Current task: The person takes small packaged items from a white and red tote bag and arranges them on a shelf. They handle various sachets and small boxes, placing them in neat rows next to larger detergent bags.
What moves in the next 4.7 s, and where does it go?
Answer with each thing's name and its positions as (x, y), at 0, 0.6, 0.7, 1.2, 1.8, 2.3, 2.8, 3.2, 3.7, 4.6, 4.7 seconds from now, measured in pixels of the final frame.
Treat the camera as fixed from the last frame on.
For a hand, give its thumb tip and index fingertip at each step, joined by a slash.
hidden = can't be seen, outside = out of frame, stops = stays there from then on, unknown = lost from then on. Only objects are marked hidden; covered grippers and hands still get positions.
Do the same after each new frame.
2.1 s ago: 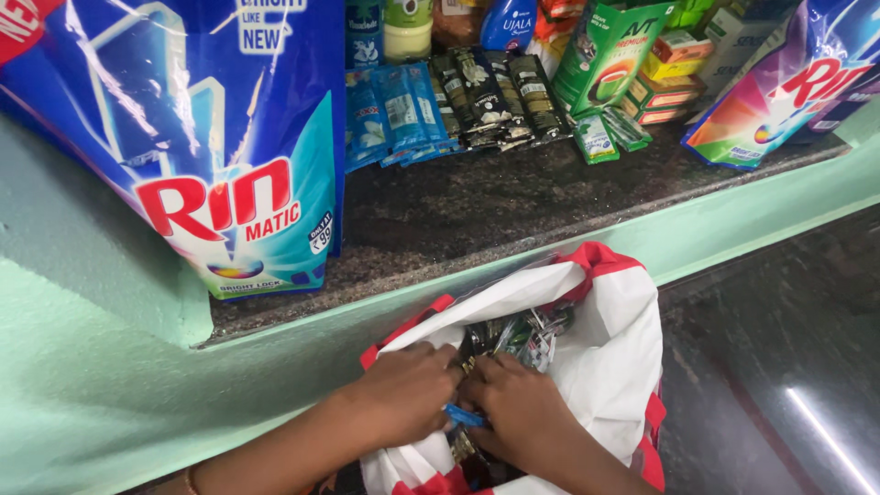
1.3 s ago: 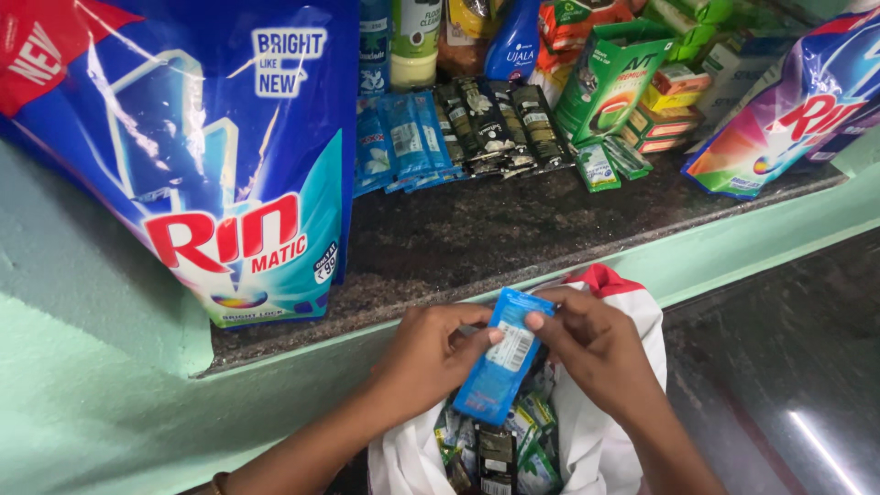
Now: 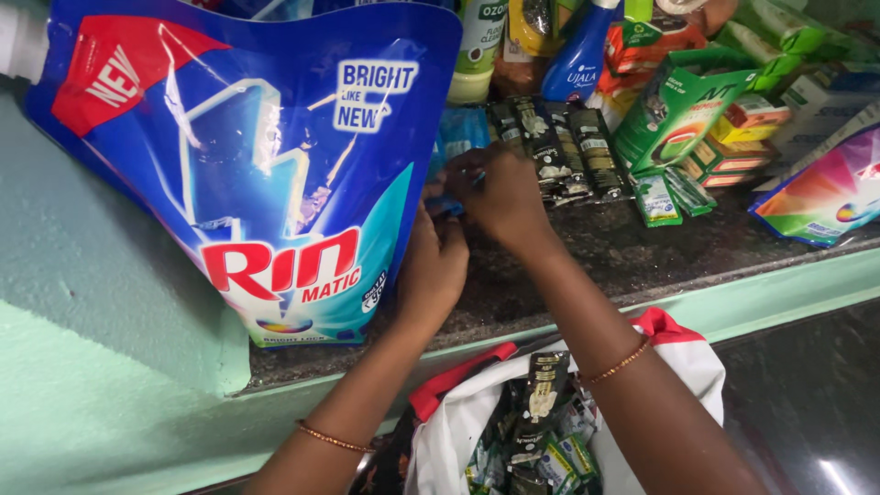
blue sachet: (447, 199) (461, 159) stops
black and gold sachet: (542, 393) (543, 398) (543, 395) (591, 350) (529, 172) (539, 148) (539, 148) (539, 148) (539, 148) hidden hidden
black and gold sachet: hidden hidden hidden hidden hidden hidden hidden hidden (670, 359) (575, 140) (565, 135)
left hand: (453, 218)/(435, 176) (510, 243)/(501, 204) (536, 268)/(535, 241) (581, 329)/(557, 290) (521, 174)/(521, 181) (561, 207)/(552, 177) (655, 380)/(664, 359) (590, 364)/(597, 355) (626, 372)/(613, 363) (584, 199)/(588, 150) (574, 185)/(577, 152)
right hand: (448, 173)/(450, 163) (569, 373)/(574, 355) (557, 407)/(577, 385) (596, 368)/(583, 345) (534, 196)/(550, 169) (571, 224)/(571, 230) (558, 406)/(550, 373) (541, 396)/(547, 373) (716, 315)/(714, 295) (620, 210)/(621, 177) (621, 215)/(629, 187)

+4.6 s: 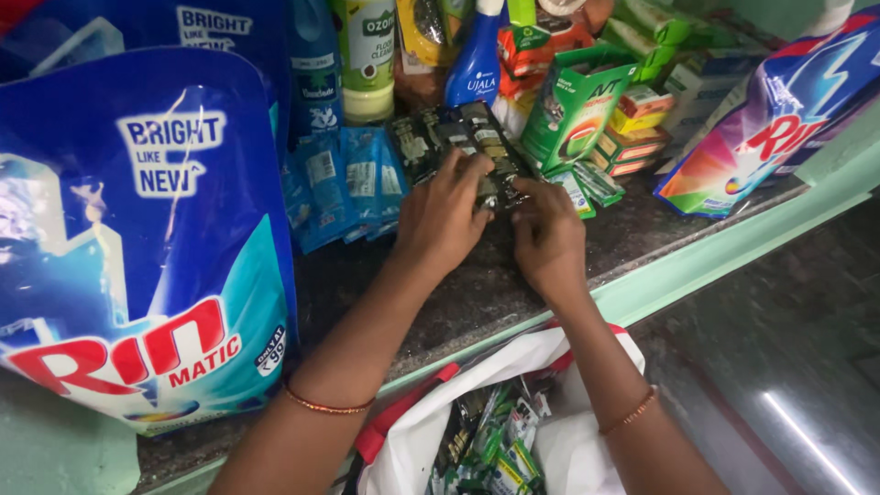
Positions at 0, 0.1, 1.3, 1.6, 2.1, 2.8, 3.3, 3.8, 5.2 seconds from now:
black and gold sachet: (465, 154) (455, 150) (464, 176) (464, 176) hidden hidden hidden hidden hidden
black and gold sachet: hidden hidden (543, 400) (577, 351) (479, 176) (429, 160) stops
black and gold sachet: hidden hidden hidden hidden hidden hidden hidden (517, 381) (495, 161)
left hand: (486, 211)/(481, 162) (476, 198)/(471, 165) (541, 389)/(545, 354) (553, 361)/(550, 346) (474, 193)/(461, 179) (488, 213)/(468, 176) (542, 405)/(542, 386) (545, 383)/(543, 364) (515, 227)/(513, 223)
right hand: (524, 216)/(520, 184) (525, 222)/(528, 193) (566, 407)/(551, 379) (603, 360)/(616, 297) (515, 231)/(512, 209) (509, 263)/(501, 266) (464, 455)/(455, 408) (573, 395)/(557, 348) (525, 213)/(523, 181)

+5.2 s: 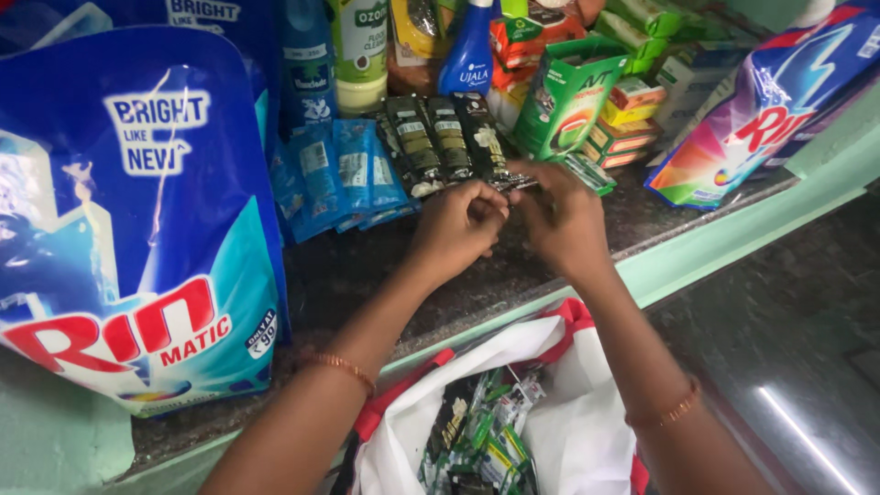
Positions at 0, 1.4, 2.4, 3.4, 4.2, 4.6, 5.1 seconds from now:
small green sachet: hidden (569, 326) (584, 184) hidden hidden hidden hidden
small green sachet: hidden hidden hidden (595, 172) (586, 169) (575, 175) (581, 170)
left hand: (505, 213)/(504, 209) (535, 334)/(535, 315) (495, 423)/(499, 421) (551, 195)/(554, 176) (563, 217)/(569, 173) (563, 224)/(571, 186) (555, 208)/(567, 173)
right hand: (516, 198)/(513, 166) (597, 330)/(593, 311) (606, 187)/(612, 193) (611, 168)/(620, 169) (583, 174)/(605, 152) (567, 195)/(588, 156) (596, 168)/(636, 142)

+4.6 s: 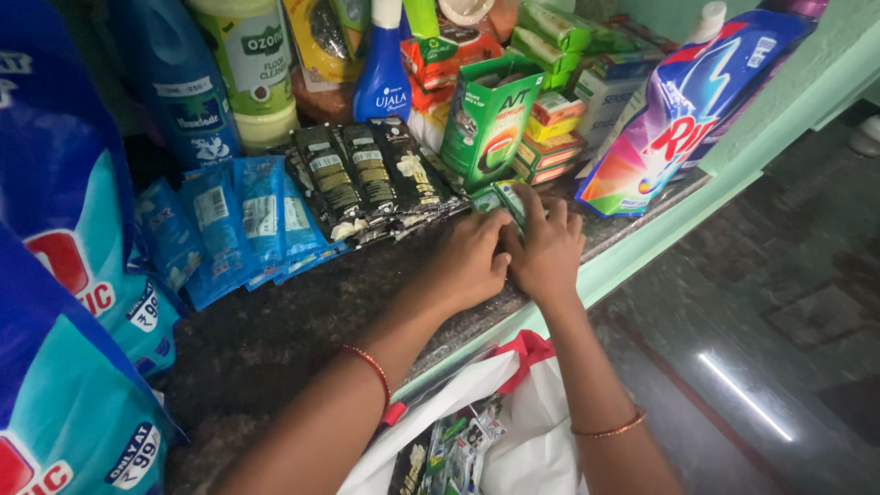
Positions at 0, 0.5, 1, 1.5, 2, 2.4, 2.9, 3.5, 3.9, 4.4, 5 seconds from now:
white and red tote bag: (474, 437) (474, 437) (461, 479) outside (472, 479) (472, 479) (472, 479) outside outside outside outside
black and gold sachet: hidden hidden hidden hidden (460, 485) (399, 263) (334, 179) (346, 180) stops
black and gold sachet: hidden hidden hidden hidden hidden hidden hidden hidden hidden (409, 447) (309, 204)
left hand: (503, 258)/(505, 219) (491, 245)/(498, 209) (456, 486)/(465, 450) outside/(423, 485) (434, 478)/(455, 426) (348, 249)/(323, 211) (342, 236)/(322, 202) (467, 475)/(468, 449) outside/(417, 458) (423, 354)/(406, 325) (336, 250)/(304, 212)
right hand: (504, 226)/(519, 184) (528, 198)/(563, 169) outside/(495, 443) outside/(559, 492) outside/(478, 480) (434, 298)/(431, 279) (374, 186)/(390, 167) (463, 489)/(459, 477) (421, 488)/(429, 470) (452, 402)/(460, 351) (358, 217)/(366, 184)

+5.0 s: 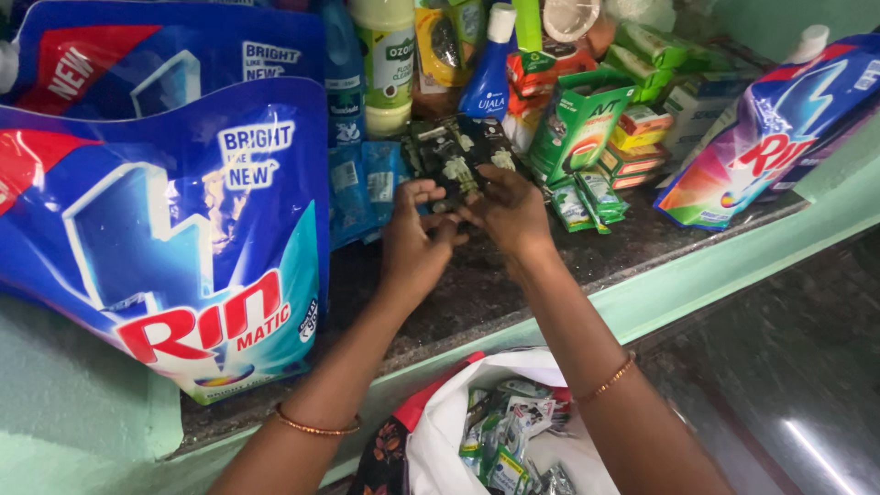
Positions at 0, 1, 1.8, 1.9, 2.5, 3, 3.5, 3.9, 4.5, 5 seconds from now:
white and red tote bag: (512, 433) (538, 478) (514, 441) (514, 441) (514, 441) (535, 461) (550, 460) stops
black and gold sachet: (454, 172) (433, 172) stops
black and gold sachet: hidden hidden (498, 217) (487, 185) (464, 166) stops
small silver sachet: hidden hidden hidden hidden hidden hidden (580, 370) (581, 253) (562, 235) (571, 243)
left hand: (449, 219)/(429, 186) (472, 447)/(468, 412) (480, 192)/(470, 180) (455, 167)/(439, 146) (458, 187)/(437, 157) (527, 439)/(528, 416) (569, 375)/(570, 363) (549, 286)/(531, 240) (558, 277)/(553, 242) (555, 272)/(561, 237)
right hand: (470, 195)/(478, 170) (484, 443)/(482, 436) (532, 249)/(533, 224) (526, 215)/(530, 189) (510, 212)/(508, 198) (528, 435)/(514, 422) (592, 363)/(593, 365) (592, 265)/(594, 278) (579, 265)/(601, 252) (581, 267)/(589, 243)

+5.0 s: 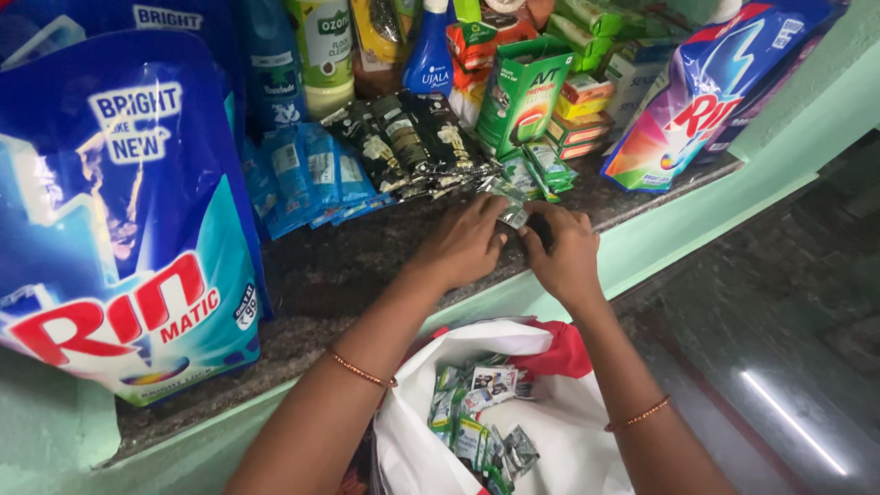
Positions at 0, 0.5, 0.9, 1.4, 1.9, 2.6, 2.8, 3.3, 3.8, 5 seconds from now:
white and red tote bag: (502, 412) (502, 412) (508, 424) (505, 407) (505, 407) (505, 407) (505, 407) (493, 438) (499, 470) (472, 494)
small white printed sachet: (492, 385) (492, 385) (503, 373) (517, 357) (521, 214) (513, 195) (505, 196) stops
black and gold sachet: hidden hidden hidden hidden hidden hidden hidden outside outside (515, 462)
left hand: (500, 238)/(504, 203) (511, 228)/(512, 199) (530, 376)/(538, 359) (522, 351)/(525, 334) (506, 204)/(509, 189) (508, 215)/(507, 189) (542, 298)/(545, 272) outside/(434, 462) outside outside/(464, 455)
right hand: (524, 230)/(529, 205) (540, 283)/(540, 278) (501, 386)/(491, 373) (510, 373)/(516, 352) (540, 217)/(546, 202) (543, 243)/(541, 236) (509, 360)/(501, 342) (485, 480)/(488, 451) outside (514, 456)/(521, 390)

